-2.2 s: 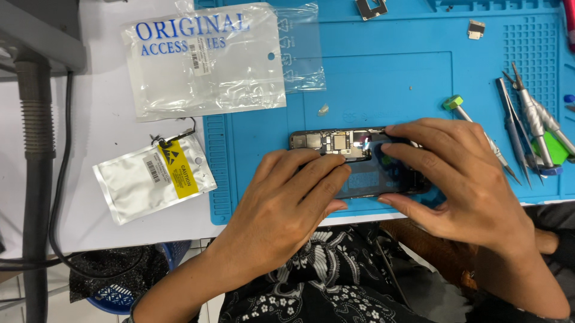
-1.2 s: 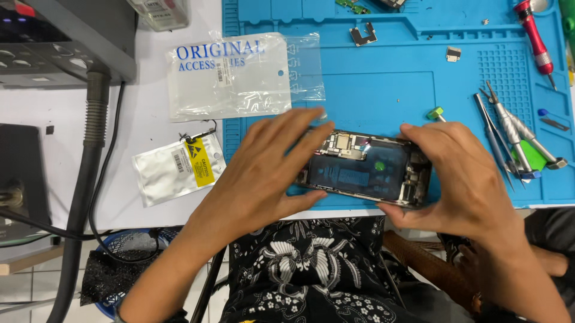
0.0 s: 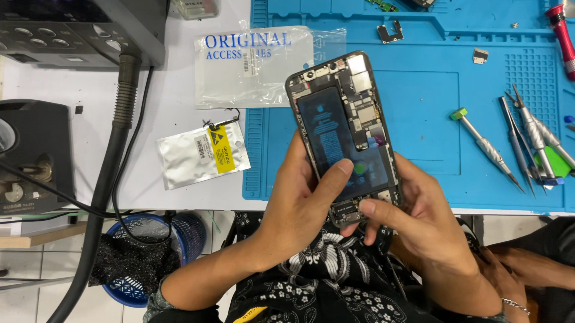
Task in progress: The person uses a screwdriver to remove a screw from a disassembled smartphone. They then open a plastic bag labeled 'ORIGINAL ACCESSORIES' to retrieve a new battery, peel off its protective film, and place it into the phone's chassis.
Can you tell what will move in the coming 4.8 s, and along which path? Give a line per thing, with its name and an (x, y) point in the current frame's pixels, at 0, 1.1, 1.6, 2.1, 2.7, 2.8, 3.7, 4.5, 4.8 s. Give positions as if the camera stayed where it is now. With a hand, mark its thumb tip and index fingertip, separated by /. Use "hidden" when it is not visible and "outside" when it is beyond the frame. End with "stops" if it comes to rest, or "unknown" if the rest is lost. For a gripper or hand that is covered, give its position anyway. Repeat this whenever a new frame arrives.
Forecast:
opened smartphone chassis: (346, 137) (363, 139) (359, 137) (356, 140) (359, 135) stops
L-shaped phone battery: (336, 144) (348, 148) (349, 149) (345, 150) (347, 153) (348, 153) (350, 154) (344, 149) (343, 150)
left hand: (347, 160)/(344, 126) (368, 165)/(362, 162) (336, 128)/(335, 98) (351, 120)/(329, 102) (350, 125)/(353, 101) (350, 126)/(353, 103) (349, 126)/(355, 107) (341, 116)/(344, 97) (343, 117)/(345, 95)

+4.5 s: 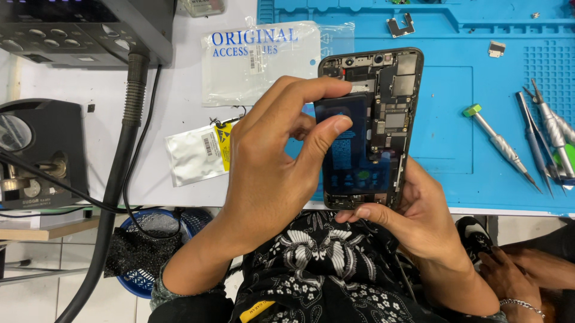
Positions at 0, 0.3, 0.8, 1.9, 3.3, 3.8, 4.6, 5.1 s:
L-shaped phone battery: (347, 148) (346, 149) (327, 146) (318, 153) (372, 190) (369, 188) (377, 205) (367, 200)
left hand: (344, 115)/(347, 95) (346, 115)/(348, 93) (313, 115)/(311, 86) (269, 144)/(261, 131) (349, 194)/(363, 160) (346, 195)/(368, 185) (363, 216)/(378, 210) (365, 211)/(375, 209)
right hand: (359, 209)/(365, 150) (358, 209)/(363, 154) (372, 205)/(369, 151) (387, 194)/(414, 131) (377, 190)/(376, 180) (388, 181)/(385, 175) (391, 195)/(394, 189) (381, 192)/(385, 187)

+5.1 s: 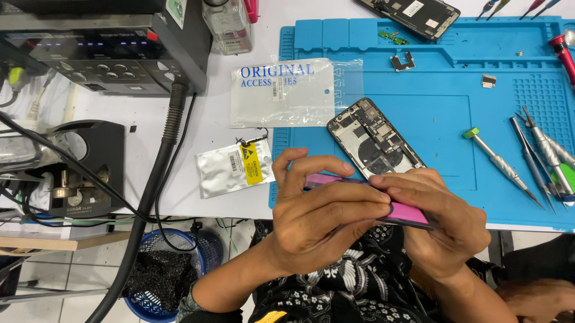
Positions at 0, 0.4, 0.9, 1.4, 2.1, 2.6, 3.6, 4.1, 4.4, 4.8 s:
L-shaped phone battery: (377, 204) (376, 201) (378, 210) (379, 218) (380, 224) (378, 221) (379, 222) (380, 223) (382, 224) (384, 212)
left hand: (377, 210)/(385, 208) (373, 207)/(382, 202) (374, 221)/(380, 213) (368, 224)/(380, 230) (369, 238)/(374, 233) (364, 234)/(375, 230) (363, 240)/(374, 240) (377, 234)/(372, 225) (364, 231)/(373, 233) (380, 230)/(371, 204)
right hand: (390, 200)/(393, 195) (390, 194)/(388, 191) (392, 218)/(392, 198) (392, 229)/(395, 205) (398, 236)/(391, 212) (396, 237)/(390, 209) (385, 221)/(384, 208) (382, 219)/(388, 211) (386, 217)/(387, 208) (394, 213)/(395, 200)

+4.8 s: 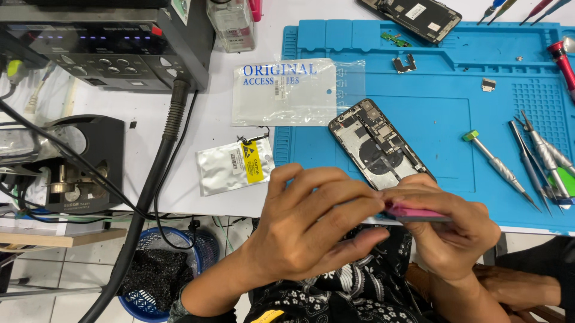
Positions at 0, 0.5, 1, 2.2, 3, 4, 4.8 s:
L-shaped phone battery: (388, 212) (378, 204) (377, 191) (400, 184) (388, 213) (377, 167) (352, 158)
left hand: (386, 229)/(377, 204) (379, 209)/(370, 195) (371, 187)/(368, 187) (387, 181)/(384, 180) (379, 214)/(379, 206) (371, 175)/(376, 171) (344, 165)/(345, 171)
right hand: (397, 213)/(398, 200) (397, 212)/(407, 197) (390, 199)/(401, 194) (416, 199)/(417, 171) (408, 222)/(413, 209) (401, 217)/(437, 151) (374, 210)/(412, 136)

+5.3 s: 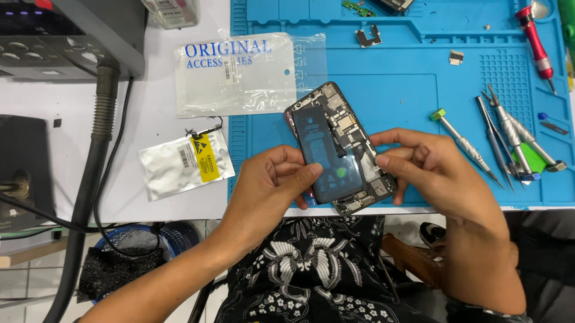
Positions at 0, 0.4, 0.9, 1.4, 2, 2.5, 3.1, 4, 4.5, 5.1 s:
opened smartphone chassis: (341, 148) (340, 131) (338, 131) (337, 130) (336, 130) (338, 131) (338, 129) (340, 129) stops
L-shaped phone battery: (322, 155) (328, 145) (330, 143) (328, 142) (329, 142) (328, 144) (328, 142) stops
left hand: (320, 166)/(312, 179) (325, 162)/(313, 169) (325, 161)/(317, 167) (325, 159)/(315, 165) (323, 160)/(312, 169) (325, 162)/(327, 161) (323, 158)/(322, 156) (329, 163)/(304, 166) (328, 166)/(301, 174) (311, 136)/(298, 90)

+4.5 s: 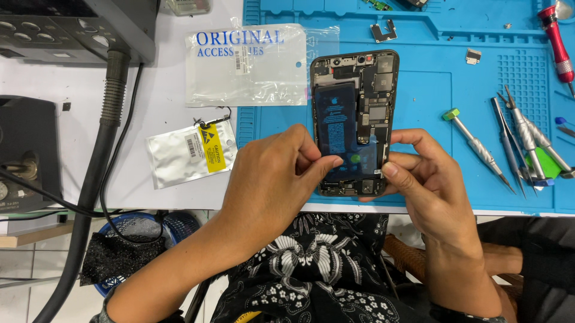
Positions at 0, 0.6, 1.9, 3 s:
left hand: (338, 161)/(310, 168) (323, 129)/(312, 80) (338, 125)/(336, 73) (332, 127)/(344, 121)

